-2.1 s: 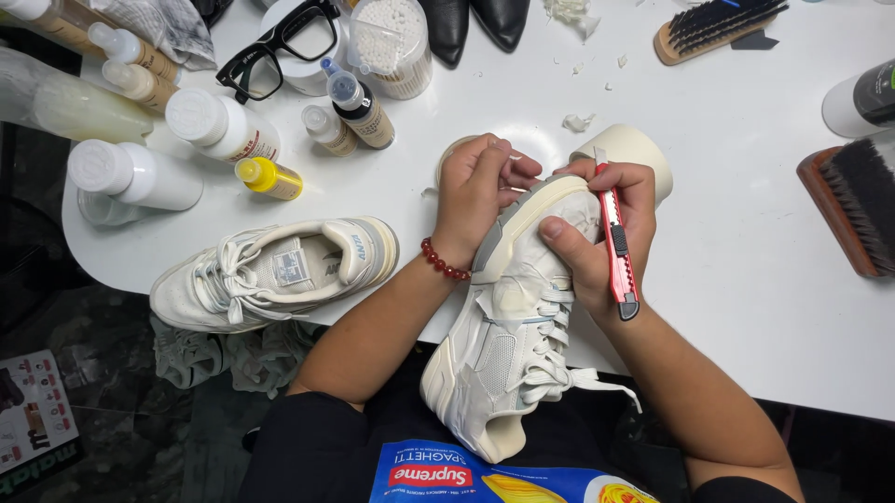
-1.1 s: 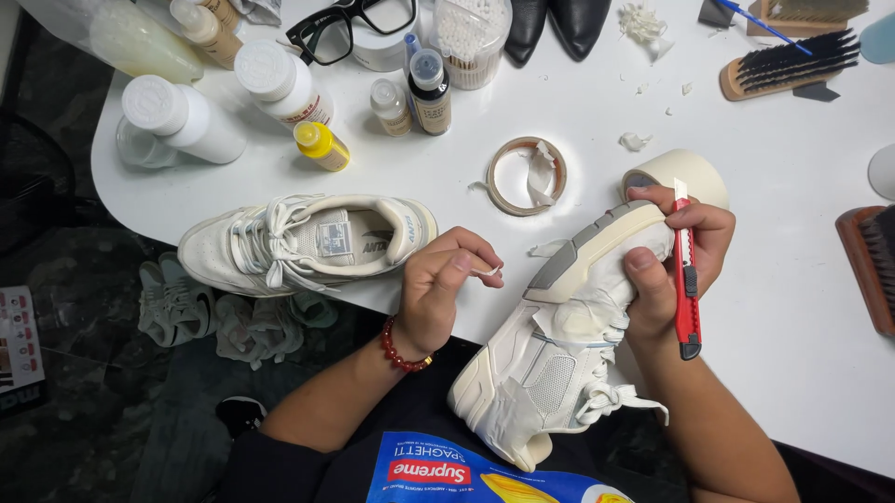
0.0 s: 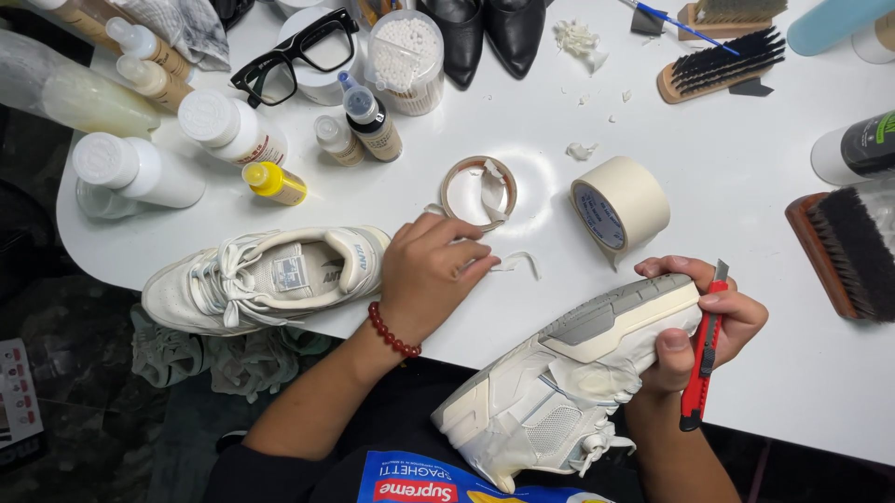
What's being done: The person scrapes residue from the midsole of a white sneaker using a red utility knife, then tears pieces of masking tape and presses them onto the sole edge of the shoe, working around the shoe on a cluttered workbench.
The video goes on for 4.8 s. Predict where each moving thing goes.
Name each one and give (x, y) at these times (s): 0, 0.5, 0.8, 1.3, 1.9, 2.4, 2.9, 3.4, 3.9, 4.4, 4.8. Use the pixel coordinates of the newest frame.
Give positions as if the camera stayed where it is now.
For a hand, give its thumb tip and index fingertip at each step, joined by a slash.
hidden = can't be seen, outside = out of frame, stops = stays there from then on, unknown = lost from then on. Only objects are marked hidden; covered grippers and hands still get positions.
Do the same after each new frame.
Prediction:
white sneaker with yellow insole stripe: (559, 380) (554, 377) (555, 375) (560, 376) (563, 377) (563, 372) (561, 374) (552, 375) (516, 373) (507, 372) (508, 370)
red utility knife: (703, 349) (702, 349) (703, 349) (709, 347) (716, 351) (716, 349) (713, 347) (697, 327) (611, 265) (606, 264) (612, 274)
narrow masking tape roll: (477, 193) (477, 193) (477, 193) (477, 193) (477, 193) (508, 181) (508, 197) (519, 260) (513, 247) (510, 247) (512, 235)
crumpled wad of tape scraps: (492, 191) (492, 191) (492, 191) (499, 188) (435, 169) (447, 171) (454, 208) (494, 224) (488, 228) (468, 237) (443, 249)
left hand: (491, 262)/(486, 250) (495, 247)/(490, 239) (477, 249)/(477, 253) (495, 208)/(487, 196) (447, 215)/(435, 174) (453, 177)/(447, 180) (475, 196)/(467, 194) (503, 238)/(505, 209) (485, 224)/(483, 217) (463, 242)/(462, 230) (464, 268)/(450, 237)
right hand: (670, 322)/(707, 301) (664, 319)/(701, 299) (661, 319)/(699, 296) (669, 314)/(702, 295) (674, 318)/(708, 297) (675, 314)/(709, 293) (673, 315)/(701, 292) (633, 321)/(656, 270) (541, 284)/(554, 226) (542, 282)/(552, 223) (544, 279)/(559, 227)

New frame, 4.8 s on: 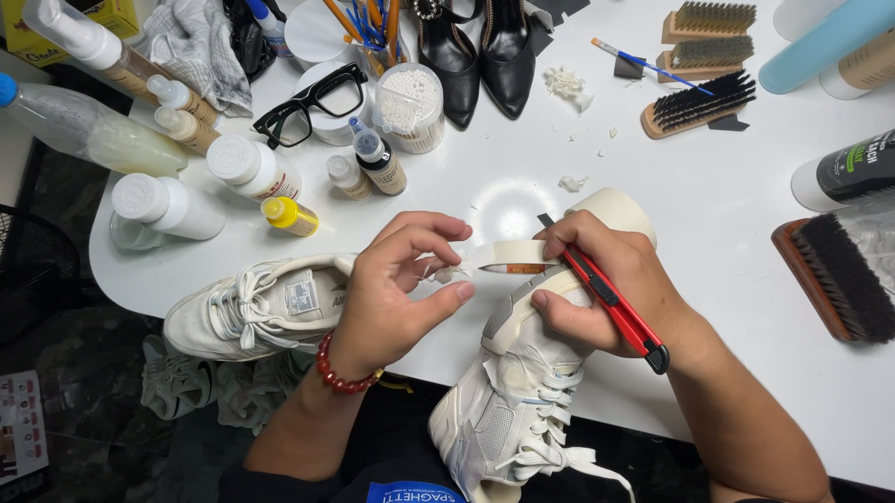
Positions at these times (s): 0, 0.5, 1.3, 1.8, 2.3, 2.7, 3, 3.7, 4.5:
white sneaker with yellow insole stripe: (512, 391) (502, 350) (497, 333) stops
red utility knife: (606, 295) (598, 253) (535, 207) (505, 198) (477, 205) (481, 193) (481, 196) (482, 201) (486, 210)
narrow masking tape roll: (513, 258) (520, 215) (475, 201) stops
crumpled wad of tape scraps: (450, 272) (480, 234) (449, 236) (447, 232) (446, 228) hidden hidden hidden (425, 221)
left hand: (469, 290)/(456, 261) (489, 249)/(472, 238) (461, 236)/(445, 195) (453, 241)/(438, 216) (452, 238)/(439, 216) (448, 237)/(439, 224) (444, 235)/(438, 223) (434, 234)/(433, 222) (419, 217)/(407, 210)
right hand: (543, 301)/(556, 253) (546, 223)/(527, 192) (499, 202)/(506, 201) (468, 206)/(479, 210) (442, 207)/(455, 206) (452, 209)/(462, 212) (452, 211)/(464, 213) (451, 218)/(465, 219) (455, 232)/(472, 232)

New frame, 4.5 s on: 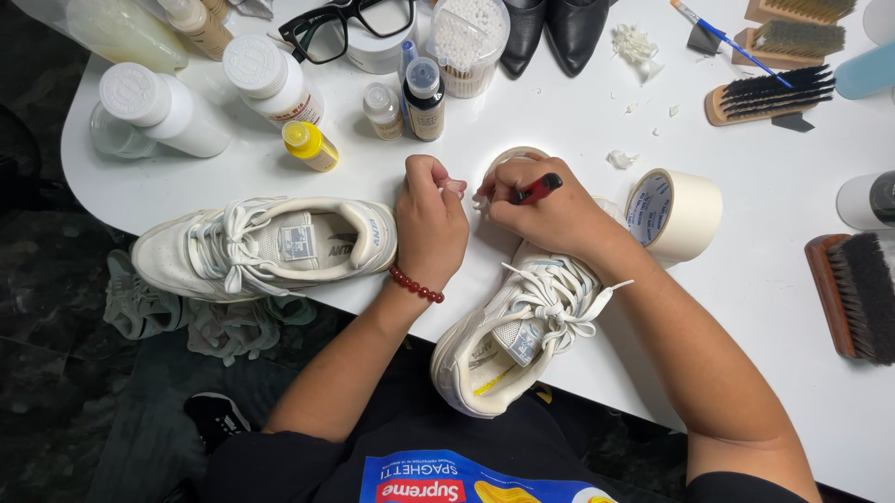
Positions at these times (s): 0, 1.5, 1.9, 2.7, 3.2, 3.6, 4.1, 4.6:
white sneaker with yellow insole stripe: (515, 328) (515, 328) (515, 328) (515, 328) (515, 328) (530, 296) (518, 341) (515, 340)
red utility knife: (533, 190) (718, 258) (812, 233) outside outside outside (765, 402) (700, 398)
crumpled wad of tape scraps: (456, 189) (588, 188) (653, 140) (659, 116) (661, 106) stops
left hand: (451, 183)/(439, 173) (610, 191)/(630, 162) (701, 181)/(729, 140) (649, 40)/(638, 34) (581, 297)/(570, 277) (524, 374)/(562, 306) (453, 400)/(441, 308) (464, 394)/(457, 330)
right hand: (493, 208)/(512, 212) (645, 220)/(657, 199) (726, 198)/(760, 169) outside outside outside (653, 384)/(690, 371) (648, 367)/(628, 374)

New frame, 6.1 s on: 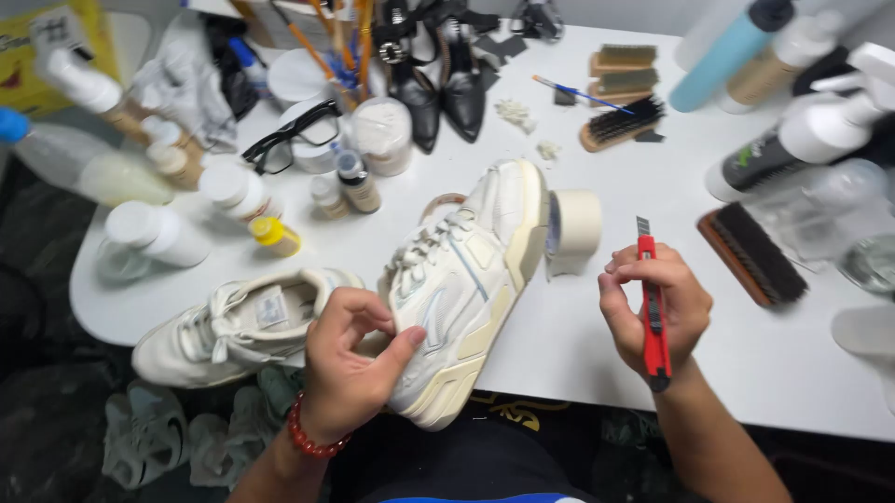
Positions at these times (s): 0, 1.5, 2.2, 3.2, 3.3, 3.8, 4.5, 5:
white sneaker with yellow insole stripe: (461, 286) (734, 289) stops
white sneaker with gray insole: (240, 330) (240, 330) (240, 330) (306, 326) (337, 334) (475, 305) (498, 284) (509, 283)
red utility knife: (652, 307) (819, 447) (586, 269) (586, 269) (582, 263) (612, 264) (600, 235) (600, 235)
left hand: (421, 340)/(391, 319) (301, 341)/(290, 330) (160, 361)/(117, 344) (230, 354)/(163, 306) (260, 352)/(205, 292) (424, 244)/(431, 200) (468, 185)/(479, 163) (475, 175)/(486, 161)
right hand: (605, 276)/(625, 267) (752, 386)/(833, 413) (603, 256)/(596, 244) (609, 253)/(606, 239) (607, 250)/(608, 235) (624, 256)/(633, 233) (608, 251)/(621, 227) (568, 244)/(599, 180)

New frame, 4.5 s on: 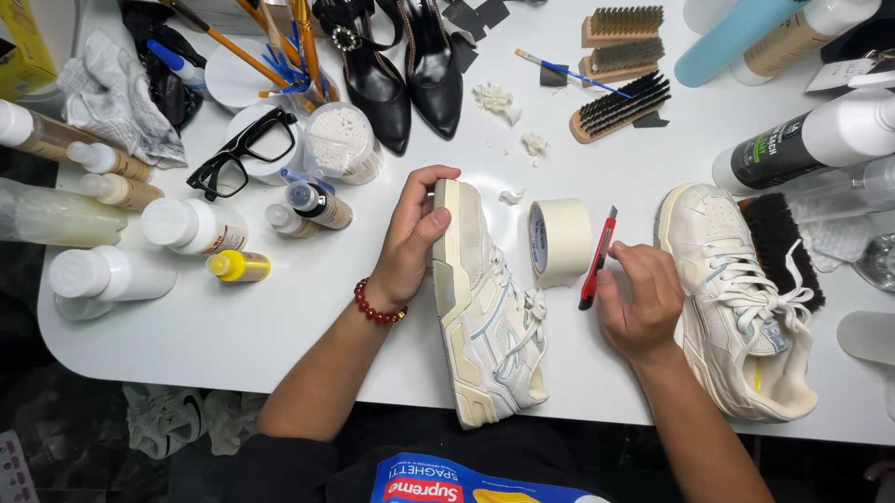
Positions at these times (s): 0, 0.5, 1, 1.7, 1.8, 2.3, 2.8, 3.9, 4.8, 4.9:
white sneaker with gray insole: (485, 305) (497, 300) (508, 310) (523, 318) (521, 319) (513, 314) (514, 317) (487, 338) (480, 341) (480, 338)
wide masking tape roll: (559, 240) (570, 214) (596, 215) (611, 214) (609, 215) (610, 215) (608, 216) (601, 219) (580, 232) (576, 230)
left hand: (445, 218)/(458, 178) (452, 201)/(466, 171) (470, 222)/(479, 180) (507, 335)/(508, 213) (505, 339)/(508, 216) (481, 273)/(482, 179) (478, 263)/(486, 184) (486, 274)/(515, 209) (473, 270)/(502, 258) (479, 263)/(502, 257)
right hand: (604, 265)/(619, 244) (560, 256)/(596, 180) (593, 222)/(597, 205) (608, 222)/(616, 207) (607, 223)/(615, 208) (607, 224)/(615, 208) (597, 239)/(613, 209) (583, 258)/(610, 236) (539, 280)/(534, 271) (539, 284)/(535, 273)

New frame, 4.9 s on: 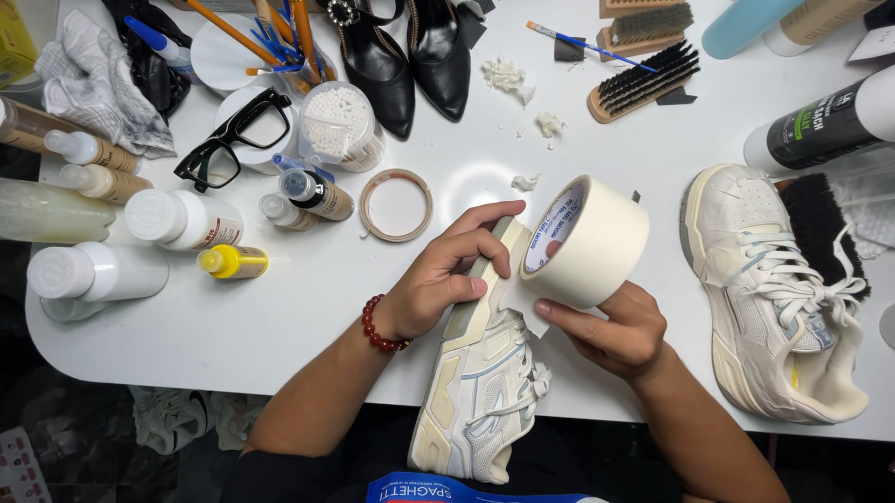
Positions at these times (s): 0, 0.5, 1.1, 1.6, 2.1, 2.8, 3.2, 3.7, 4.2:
wide masking tape roll: (585, 242) (592, 244) (593, 257) (566, 286) (559, 293) (562, 294) (564, 293) (572, 298) (573, 304)
left hand: (476, 291)/(502, 280) (484, 294)/(504, 275) (486, 294)/(507, 269) (485, 287)/(508, 267) (483, 290)/(503, 266) (479, 285)/(502, 266) (479, 286)/(494, 284) (478, 311)/(488, 292) (488, 307)/(484, 304)
right hand: (543, 306)/(538, 299) (544, 299)/(546, 293) (539, 297)/(540, 293) (527, 313)/(522, 304) (518, 325)/(515, 314) (526, 324)/(515, 311) (520, 322)/(517, 310) (532, 326)/(524, 316) (526, 325)/(526, 311)

